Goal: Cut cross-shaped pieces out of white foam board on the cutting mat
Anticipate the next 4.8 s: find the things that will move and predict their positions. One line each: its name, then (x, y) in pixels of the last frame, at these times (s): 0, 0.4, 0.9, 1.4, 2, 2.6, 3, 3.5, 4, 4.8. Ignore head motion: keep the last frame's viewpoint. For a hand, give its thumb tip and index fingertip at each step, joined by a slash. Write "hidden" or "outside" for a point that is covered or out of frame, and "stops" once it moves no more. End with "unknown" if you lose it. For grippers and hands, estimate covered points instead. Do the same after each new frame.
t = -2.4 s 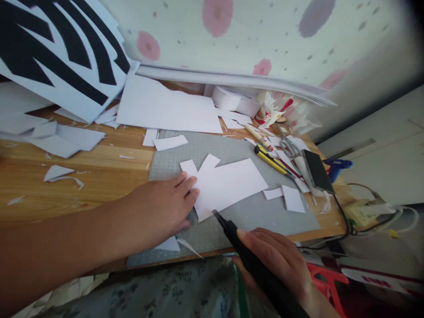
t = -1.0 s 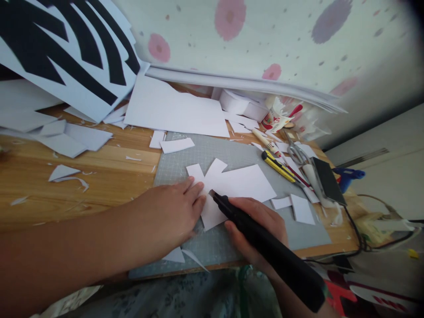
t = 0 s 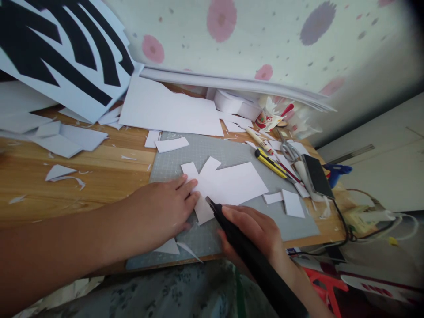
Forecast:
black utility knife: (257, 262) (255, 275) (245, 282) (270, 288) (234, 232) (242, 263) (242, 263) (242, 263) (233, 241) (341, 235)
white foam board with cross-shaped end: (227, 187) (225, 187) (225, 187) (229, 187) (257, 154) (276, 157) (275, 157) (257, 152) (246, 170) (233, 163)
small square foam offcut: hidden hidden hidden hidden hidden (237, 219) (233, 216) (255, 206) (262, 200) (272, 192)
left hand: (181, 221)/(195, 196) (184, 215)/(194, 197) (184, 205)/(194, 195) (189, 189)/(198, 179) (189, 166)/(208, 153) (195, 174)/(217, 163) (193, 175)/(216, 164) (190, 166)/(208, 157) (193, 173)/(209, 166) (186, 161)/(200, 160)
right hand: (225, 230)/(218, 222) (234, 251)/(228, 233) (230, 255)/(231, 243) (249, 262)/(253, 250) (245, 205)/(229, 192) (228, 223)/(222, 204) (222, 216)/(218, 208) (258, 210)/(241, 194) (236, 223)/(219, 213) (287, 212)/(298, 209)

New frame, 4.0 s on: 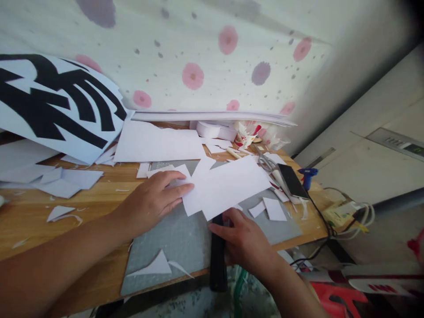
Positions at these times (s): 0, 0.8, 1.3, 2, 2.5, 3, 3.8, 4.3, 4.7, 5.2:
black utility knife: (218, 249) (293, 225) (317, 224) (285, 206) (272, 203) (267, 206) (233, 211) (232, 214) (235, 223) (239, 233)
white foam board with cross-shaped end: (223, 185) (215, 182) (217, 211) (219, 222) (207, 233) (219, 237) (216, 240) (215, 241) stops
small square foam offcut: (242, 209) (252, 201) stops
left hand: (179, 195)/(193, 187) (174, 186)/(187, 183) (177, 196)/(191, 196) (185, 205)/(193, 199) (175, 191)/(187, 198) (186, 233)/(195, 211) (185, 240)/(194, 213) (186, 240)/(192, 217) (186, 238)/(193, 216) (186, 236)/(198, 215)
right hand: (226, 236)/(209, 229) (266, 218)/(274, 213) (290, 213)/(295, 207) (272, 200)/(271, 198) (265, 202)/(263, 199) (248, 207)/(252, 199) (216, 215)/(215, 204) (215, 217)/(212, 208) (215, 225)/(212, 212) (217, 231)/(216, 217)

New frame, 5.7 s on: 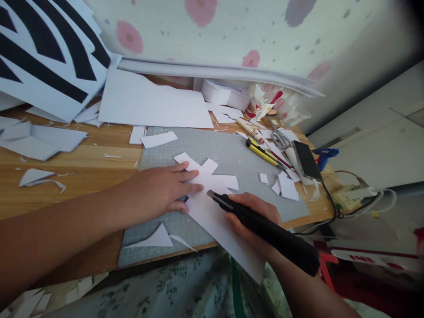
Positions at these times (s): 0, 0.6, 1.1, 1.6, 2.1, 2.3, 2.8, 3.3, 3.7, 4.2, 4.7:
black utility knife: (265, 229) (272, 239) (280, 252) (287, 276) (295, 302) (297, 314) outside (276, 208) (258, 198) (256, 201) (257, 214)
white foam board with cross-shaped end: (217, 217) (217, 216) (216, 211) (217, 207) (218, 205) (219, 206) (219, 208) (222, 215) (219, 214) stops
right hand: (229, 213)/(228, 202) (233, 222)/(232, 208) (238, 229)/(237, 217) (241, 242)/(242, 226) (243, 258)/(247, 241) (245, 267)/(246, 248) (259, 287)/(264, 264) (234, 203)/(233, 187) (224, 195)/(221, 182) (222, 195)/(218, 184) (224, 205)/(219, 192)

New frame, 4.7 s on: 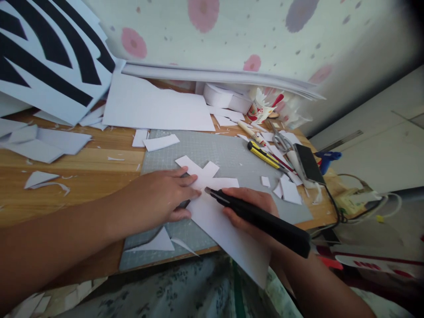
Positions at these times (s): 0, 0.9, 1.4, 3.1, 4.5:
black utility knife: (260, 218) (286, 271) (300, 314) (311, 244) (332, 259)
white foam board with cross-shaped end: (219, 218) (219, 207) (219, 206) (239, 187) (243, 184)
left hand: (185, 211)/(197, 195) (184, 210)/(196, 194) (184, 208)/(196, 194) (202, 181)/(205, 175) (182, 171)/(184, 166)
right hand: (226, 208)/(221, 196) (243, 244)/(240, 233) (245, 269)/(245, 255) (288, 227)/(281, 229) (280, 241)/(284, 240)

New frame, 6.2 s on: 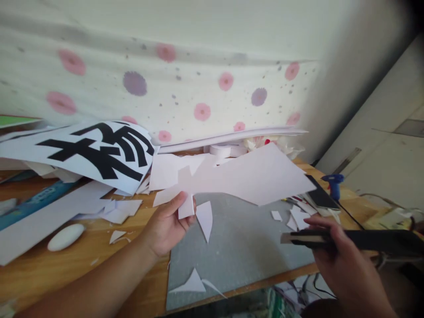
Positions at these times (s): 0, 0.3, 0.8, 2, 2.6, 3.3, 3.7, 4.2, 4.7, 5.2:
black utility knife: (354, 241) (327, 277) outside (313, 249) (310, 250) (303, 248) (304, 250) (342, 277) (366, 298) (352, 312)
white foam board with cross-shaped end: (237, 180) (230, 176) (282, 191) (365, 222) (369, 219) (374, 215) (373, 214) (347, 211) (299, 289) (274, 260)
left hand: (194, 193)/(191, 198) (204, 188)/(197, 193) (252, 213)/(251, 209) (279, 231)/(275, 231) (294, 230)/(283, 246) (292, 232)/(288, 265) (299, 237)/(294, 270) (303, 234)/(281, 234) (253, 240)/(247, 238) (244, 208)/(237, 216)
right hand: (321, 220)/(307, 221) (281, 249)/(283, 238) (380, 306)/(364, 284) (304, 255)/(300, 233) (303, 255)/(296, 235) (299, 256)/(289, 238) (303, 250)/(293, 228) (319, 272)/(316, 248) (338, 277)/(329, 260) (324, 285)/(316, 275)

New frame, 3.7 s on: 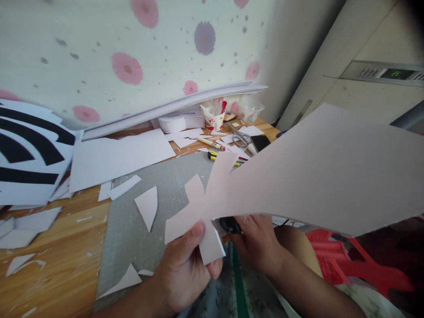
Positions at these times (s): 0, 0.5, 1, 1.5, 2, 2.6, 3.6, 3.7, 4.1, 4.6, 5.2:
black utility knife: (230, 225) (256, 244) (284, 240) (272, 256) (250, 246) hidden hidden (256, 235) (245, 243) (231, 242) (216, 241)
white foam board with cross-shaped end: (285, 180) (261, 183) (224, 260) (214, 234) (197, 221) (199, 216) (196, 214) (196, 214) (193, 212) (196, 213) (188, 212)
left hand: (210, 225)/(207, 257) (203, 228)/(198, 223) (180, 229)/(177, 228) (180, 193)/(181, 200) (178, 220)/(185, 203) (181, 245)/(188, 210) (183, 250)/(195, 245) (185, 269)/(200, 260) (189, 278)/(189, 277) (191, 267)/(193, 230) (173, 219)/(170, 198)
right hand: (232, 224)/(219, 207) (241, 242)/(234, 226) (266, 231)/(264, 216) (252, 243)/(252, 232) (234, 232)/(233, 228) unknown

